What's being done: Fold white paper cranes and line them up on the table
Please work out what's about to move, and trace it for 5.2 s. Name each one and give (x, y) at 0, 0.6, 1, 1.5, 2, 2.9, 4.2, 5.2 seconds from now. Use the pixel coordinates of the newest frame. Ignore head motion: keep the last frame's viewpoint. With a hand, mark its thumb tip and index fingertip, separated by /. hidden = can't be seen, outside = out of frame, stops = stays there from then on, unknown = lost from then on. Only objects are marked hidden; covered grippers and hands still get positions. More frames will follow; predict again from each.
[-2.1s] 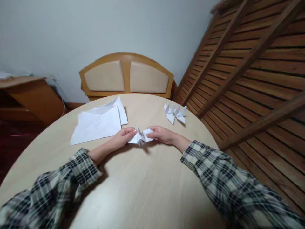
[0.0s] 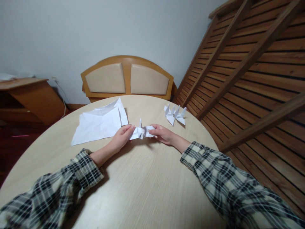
white paper crane: (142, 132) (141, 134) (140, 135) (141, 135) (140, 133) (140, 131) (159, 114) (160, 114)
left hand: (136, 127)/(134, 134) (136, 128)/(134, 136) (137, 129)/(136, 137) (138, 130)/(139, 138) (136, 129)/(136, 136) (126, 120)/(125, 129) (120, 118)/(119, 129) (130, 123)/(126, 134)
right hand: (147, 133)/(148, 132) (146, 135)/(146, 135) (148, 135)/(148, 137) (148, 134)/(148, 136) (147, 135)/(146, 137) (149, 131)/(146, 131) (161, 120)/(162, 120) (161, 119)/(161, 116)

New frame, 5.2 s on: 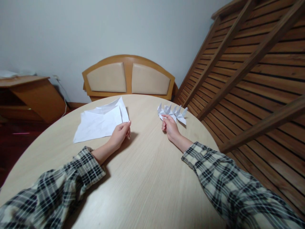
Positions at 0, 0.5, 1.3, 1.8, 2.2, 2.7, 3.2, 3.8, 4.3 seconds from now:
creased white paper sheet: (99, 124) (99, 124) (99, 125) (99, 125) (135, 122) (146, 125) (143, 126) (142, 127) (140, 133)
left hand: (132, 121)/(127, 132) (136, 135)/(139, 134) (124, 130)/(121, 129) (121, 129)/(121, 130) (141, 142)/(143, 139) (134, 131)/(136, 127) unknown
right hand: (162, 118)/(162, 116) (161, 120)/(160, 118) (161, 120)/(159, 118) (161, 120)/(160, 118) (152, 120)/(150, 127) (154, 127)/(152, 125) stops

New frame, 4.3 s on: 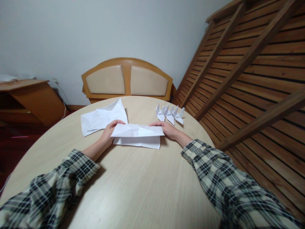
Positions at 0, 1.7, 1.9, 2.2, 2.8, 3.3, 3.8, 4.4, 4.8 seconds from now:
creased white paper sheet: (138, 133) (141, 138) (146, 141) (144, 139) (142, 131) (139, 127) (144, 133) (144, 133) (143, 137)
right hand: (153, 129)/(150, 127) (156, 131)/(152, 129) (155, 131)/(151, 129) (156, 132)/(152, 130) (160, 115)/(154, 118) (146, 128)/(145, 129) (144, 133)/(143, 130) (145, 127)/(144, 130) (144, 131)/(144, 132)

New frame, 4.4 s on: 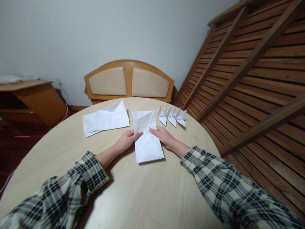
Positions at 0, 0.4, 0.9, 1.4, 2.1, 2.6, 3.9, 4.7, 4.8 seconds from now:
creased white paper sheet: (146, 135) (146, 139) (144, 143) (143, 153) (143, 154) (147, 157) (144, 134) (140, 127) (140, 127)
left hand: (144, 133)/(144, 137) (139, 126)/(141, 132) (137, 126)/(139, 131) (142, 131)/(142, 137) (142, 130)/(142, 137) (140, 127)/(142, 135) (140, 128)/(141, 135) (140, 129)/(139, 125) (140, 129)/(139, 124)
right hand: (147, 129)/(146, 132) (145, 133)/(145, 134) (144, 138)/(144, 137) (146, 131)/(143, 134) (148, 128)/(147, 133) (149, 126)/(149, 131) (150, 125)/(152, 132) (145, 134)/(144, 137) (145, 134)/(144, 137)

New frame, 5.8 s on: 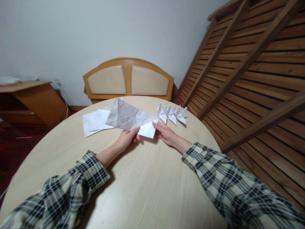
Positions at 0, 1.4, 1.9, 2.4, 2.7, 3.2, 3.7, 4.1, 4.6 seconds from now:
creased white paper sheet: (132, 118) (136, 121) (135, 120) (133, 117) (134, 117) (134, 118) (134, 117) (134, 118) (142, 124)
left hand: (140, 127)/(138, 139) (133, 125)/(128, 134) (132, 124)/(131, 129) (133, 125)/(132, 134) (135, 123)/(135, 134) (138, 124)/(136, 131) (137, 124)/(135, 133) (137, 125)/(135, 135) (143, 131)/(138, 139)
right hand: (150, 123)/(150, 127) (154, 130)/(151, 119) (152, 129)/(150, 125) (151, 125)/(151, 127) (151, 124)/(153, 127) (150, 125)/(153, 128) (150, 127)/(154, 122) (149, 127)/(149, 126) (147, 131)/(145, 131)

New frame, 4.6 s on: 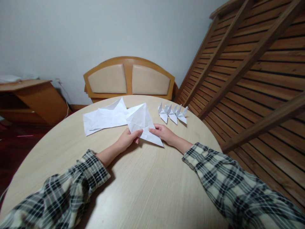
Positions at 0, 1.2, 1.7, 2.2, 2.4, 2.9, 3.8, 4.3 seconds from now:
creased white paper sheet: (143, 123) (145, 120) (141, 119) (139, 120) (139, 120) (135, 117) (136, 117) (147, 122)
left hand: (143, 130)/(138, 138) (141, 124)/(139, 138) (142, 126)/(139, 136) (143, 128)/(139, 140) (143, 129)/(138, 139) (140, 125)/(137, 137) (136, 122)/(134, 137) (134, 126)/(133, 114)
right hand: (148, 130)/(146, 130) (150, 126)/(149, 128) (147, 133)/(146, 133) (146, 133)/(147, 135) (146, 132)/(147, 135) (147, 132)/(148, 135) (147, 133)/(148, 135) (150, 124)/(150, 127)

